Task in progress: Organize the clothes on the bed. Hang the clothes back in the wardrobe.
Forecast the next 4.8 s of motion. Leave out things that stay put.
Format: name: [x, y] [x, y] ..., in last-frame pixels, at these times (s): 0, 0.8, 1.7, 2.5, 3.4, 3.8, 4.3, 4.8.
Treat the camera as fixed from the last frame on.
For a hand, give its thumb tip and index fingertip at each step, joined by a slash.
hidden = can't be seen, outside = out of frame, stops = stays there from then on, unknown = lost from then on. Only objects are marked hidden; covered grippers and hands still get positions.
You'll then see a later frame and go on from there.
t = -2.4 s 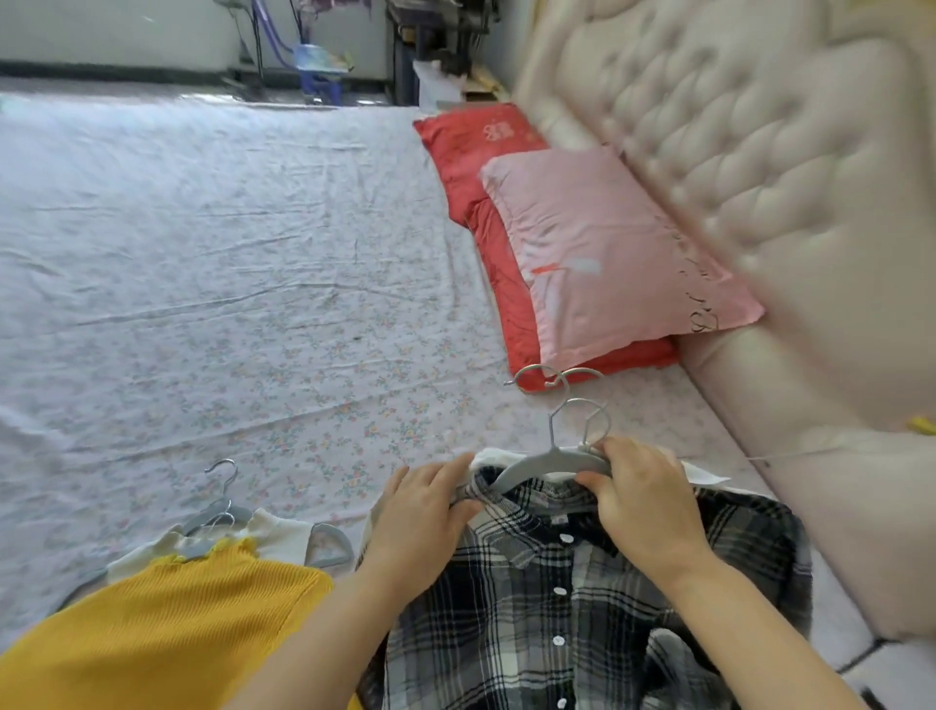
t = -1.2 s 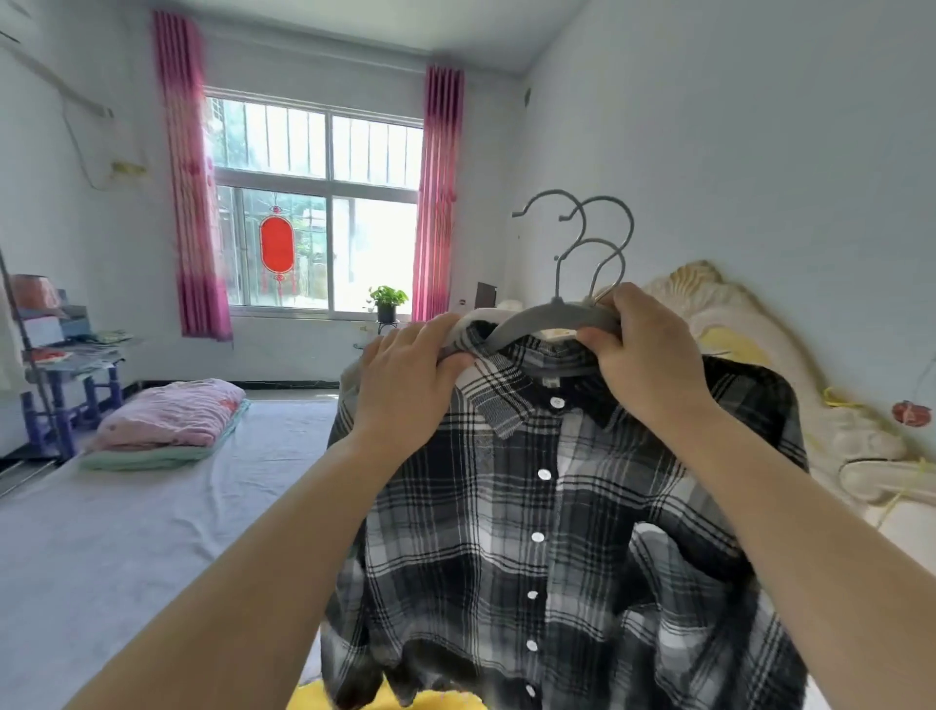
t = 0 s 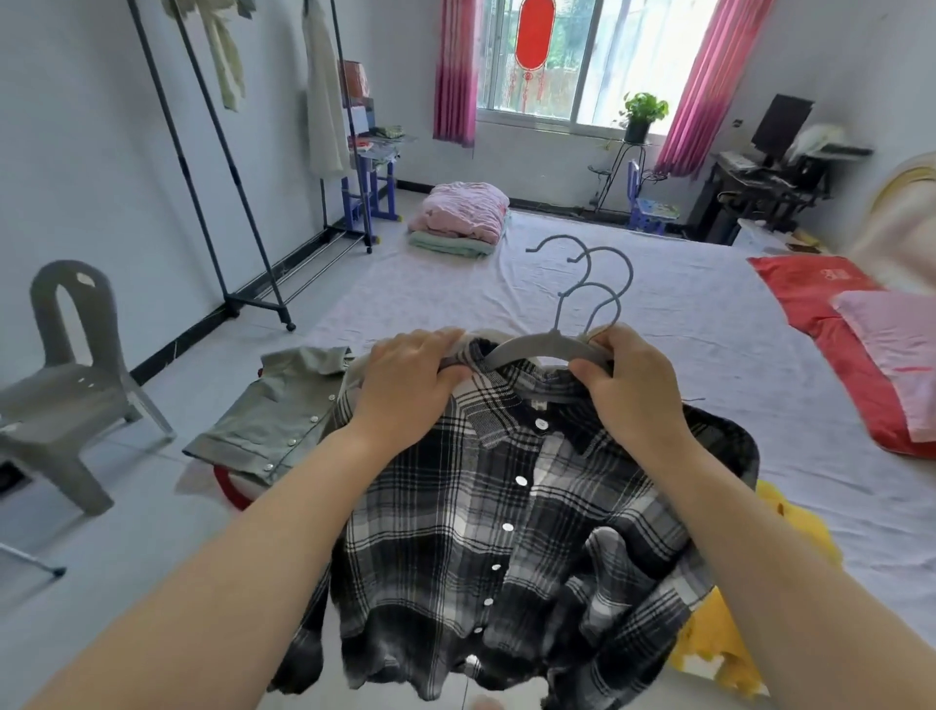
plaid and white shirts on hangers: [512, 520] [497, 442] [496, 420] [496, 420] [496, 420] [496, 420] [496, 420] hidden
olive buttoned top on hanger: [275, 417] [275, 417] [275, 417] [275, 417] [275, 417] [322, 427] [302, 365] [231, 274]
left hand: [464, 357]/[456, 320] [477, 331]/[476, 323] [468, 389]/[463, 378] [379, 346]/[372, 336] [304, 348]/[307, 338] [310, 361]/[313, 351] [294, 311]/[296, 299] [189, 240]/[188, 230]
right hand: [569, 356]/[582, 350] [526, 332]/[530, 327] [501, 404]/[510, 401] [433, 360]/[440, 353] [354, 356]/[358, 354] [370, 366]/[373, 360] [337, 323]/[336, 318] [235, 236]/[223, 227]

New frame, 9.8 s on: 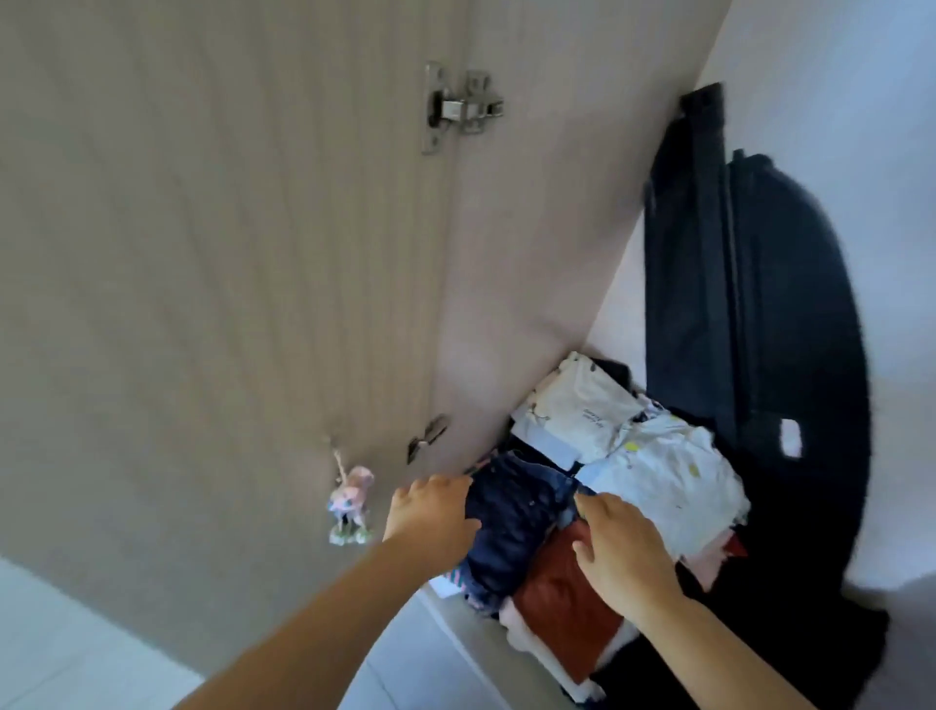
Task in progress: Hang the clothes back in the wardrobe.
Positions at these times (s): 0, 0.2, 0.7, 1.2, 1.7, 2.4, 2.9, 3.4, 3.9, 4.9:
left hand: [478, 510]/[470, 480] [352, 628]/[333, 582] outside unknown
right hand: [568, 524]/[571, 479] [458, 592]/[450, 542] outside unknown

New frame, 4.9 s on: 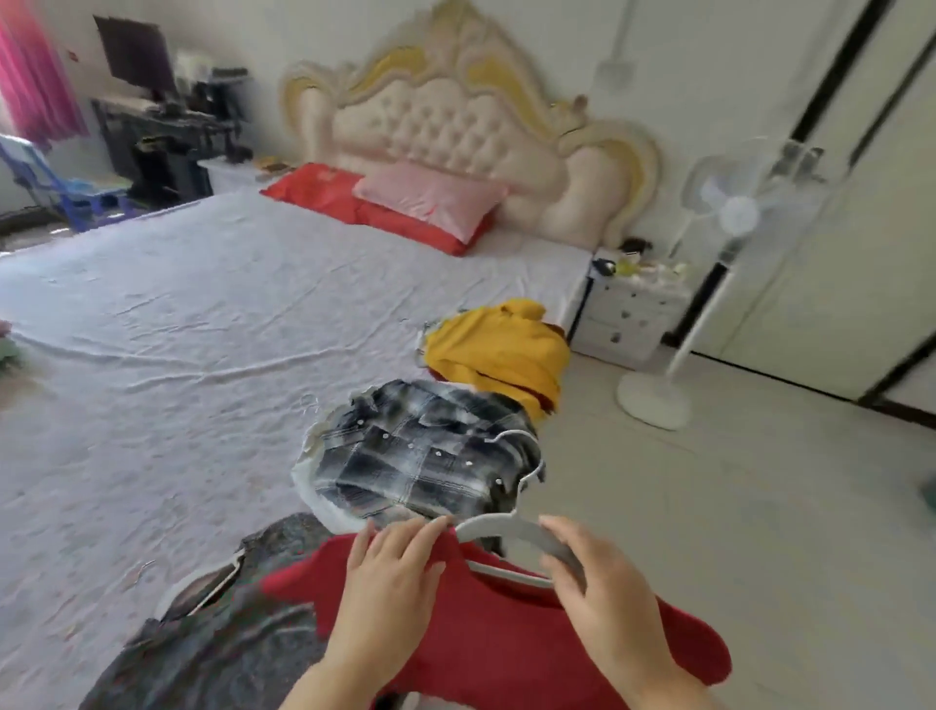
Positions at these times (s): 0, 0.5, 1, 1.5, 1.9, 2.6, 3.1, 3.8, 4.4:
red T-shirt on hanger: [497, 644] outside hidden hidden hidden hidden hidden hidden hidden
left hand: [440, 574]/[447, 529] outside unknown
right hand: [541, 572]/[532, 523] outside unknown

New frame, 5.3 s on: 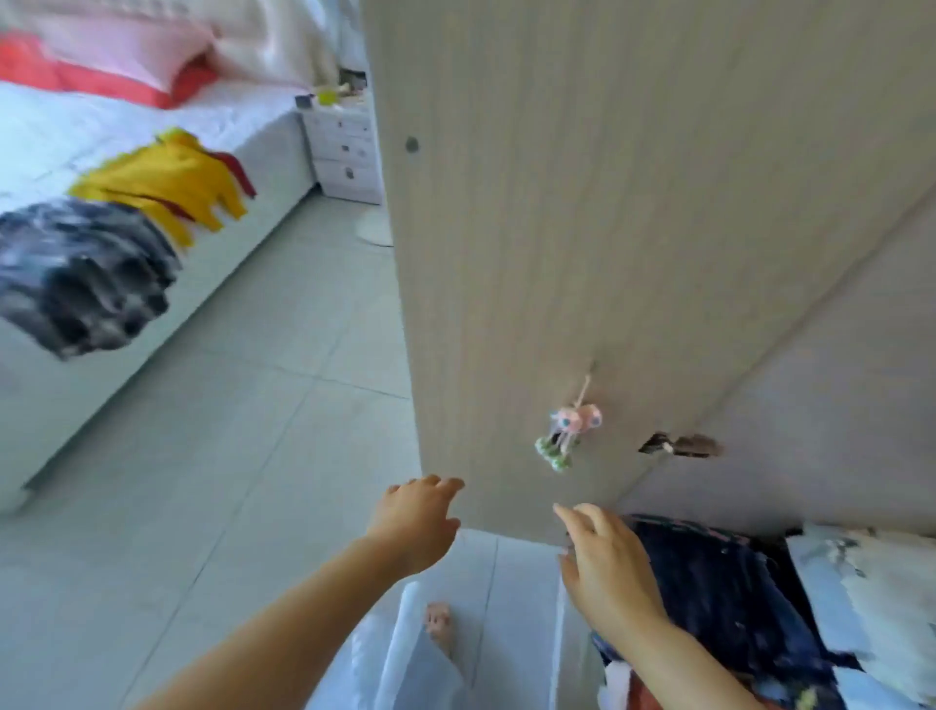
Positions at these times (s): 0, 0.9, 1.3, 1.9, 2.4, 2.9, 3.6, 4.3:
left hand: [458, 507]/[463, 466] outside outside outside outside outside outside outside
right hand: [556, 546]/[548, 493] [52, 414]/[35, 395] outside outside outside outside outside outside

